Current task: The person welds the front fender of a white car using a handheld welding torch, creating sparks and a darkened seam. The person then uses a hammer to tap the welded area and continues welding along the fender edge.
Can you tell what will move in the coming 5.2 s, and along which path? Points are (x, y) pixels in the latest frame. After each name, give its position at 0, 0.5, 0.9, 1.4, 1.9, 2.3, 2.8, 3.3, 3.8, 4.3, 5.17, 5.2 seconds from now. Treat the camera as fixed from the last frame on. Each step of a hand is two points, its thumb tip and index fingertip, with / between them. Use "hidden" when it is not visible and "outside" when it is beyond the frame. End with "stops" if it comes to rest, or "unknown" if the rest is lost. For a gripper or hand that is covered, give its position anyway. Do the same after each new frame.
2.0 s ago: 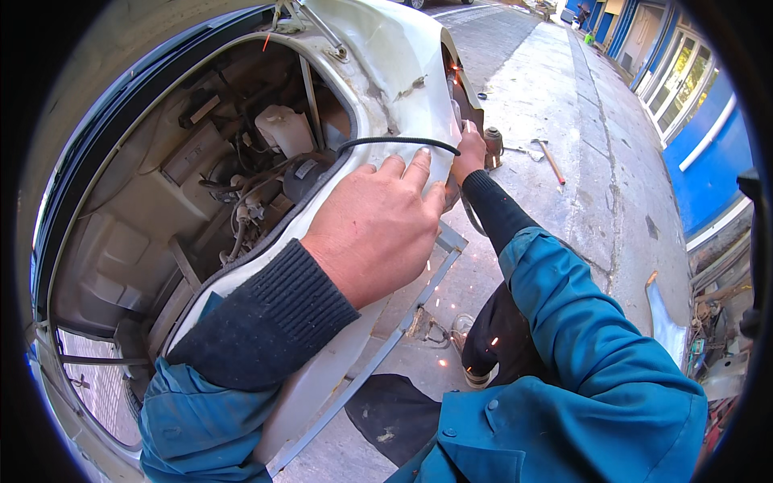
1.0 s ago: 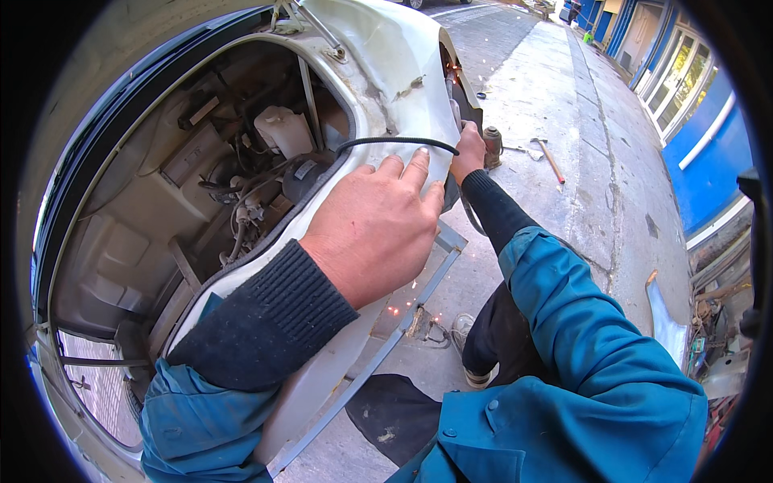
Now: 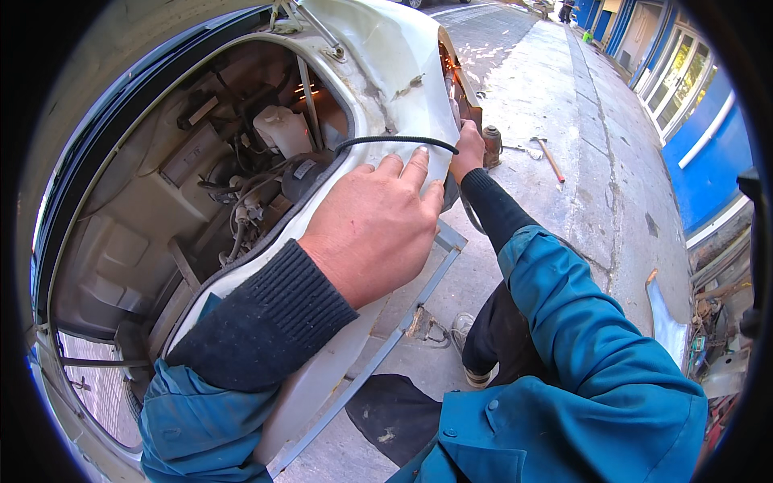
grey welding torch with black hose: (455, 114) (455, 113) (456, 113) (454, 114) (455, 114) (453, 113) (454, 112) (456, 113) (457, 114) (457, 115) (485, 120) (485, 120)
right hand: (444, 119)/(460, 124) (445, 119)/(460, 124) (444, 120)/(459, 123) (443, 121)/(459, 125) (443, 119)/(457, 124) (443, 119)/(458, 125) (445, 117)/(460, 124) (446, 116)/(459, 121) (444, 121)/(459, 124) (449, 133)/(460, 123) (481, 119)/(478, 140) (483, 120)/(479, 141)

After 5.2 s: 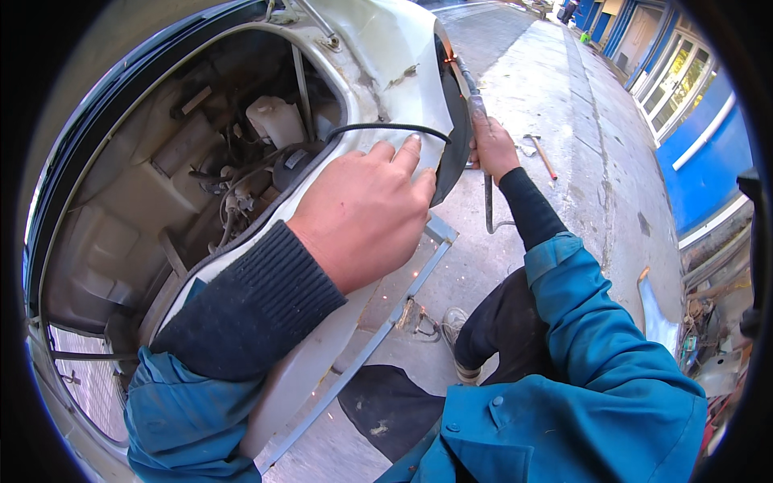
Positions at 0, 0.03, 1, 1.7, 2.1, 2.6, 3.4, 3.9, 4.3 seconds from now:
grey welding torch with black hose: (478, 114) (479, 113) (513, 120) (542, 158) (509, 145) (488, 134) (469, 97) (463, 90) (467, 84)
left hand: (409, 211)/(413, 169) (409, 212)/(412, 170) (412, 207)/(416, 165) (386, 205)/(409, 168) (356, 210)/(371, 145) (343, 198)/(265, 163) (346, 201)/(268, 171) stops
right hand: (475, 113)/(471, 133) (476, 113)/(472, 134) (501, 123)/(502, 135) (533, 157)/(526, 172) (507, 148)/(498, 156) (488, 135)/(479, 145) (472, 93)/(469, 109) (474, 91)/(468, 107) (473, 85)/(472, 94)

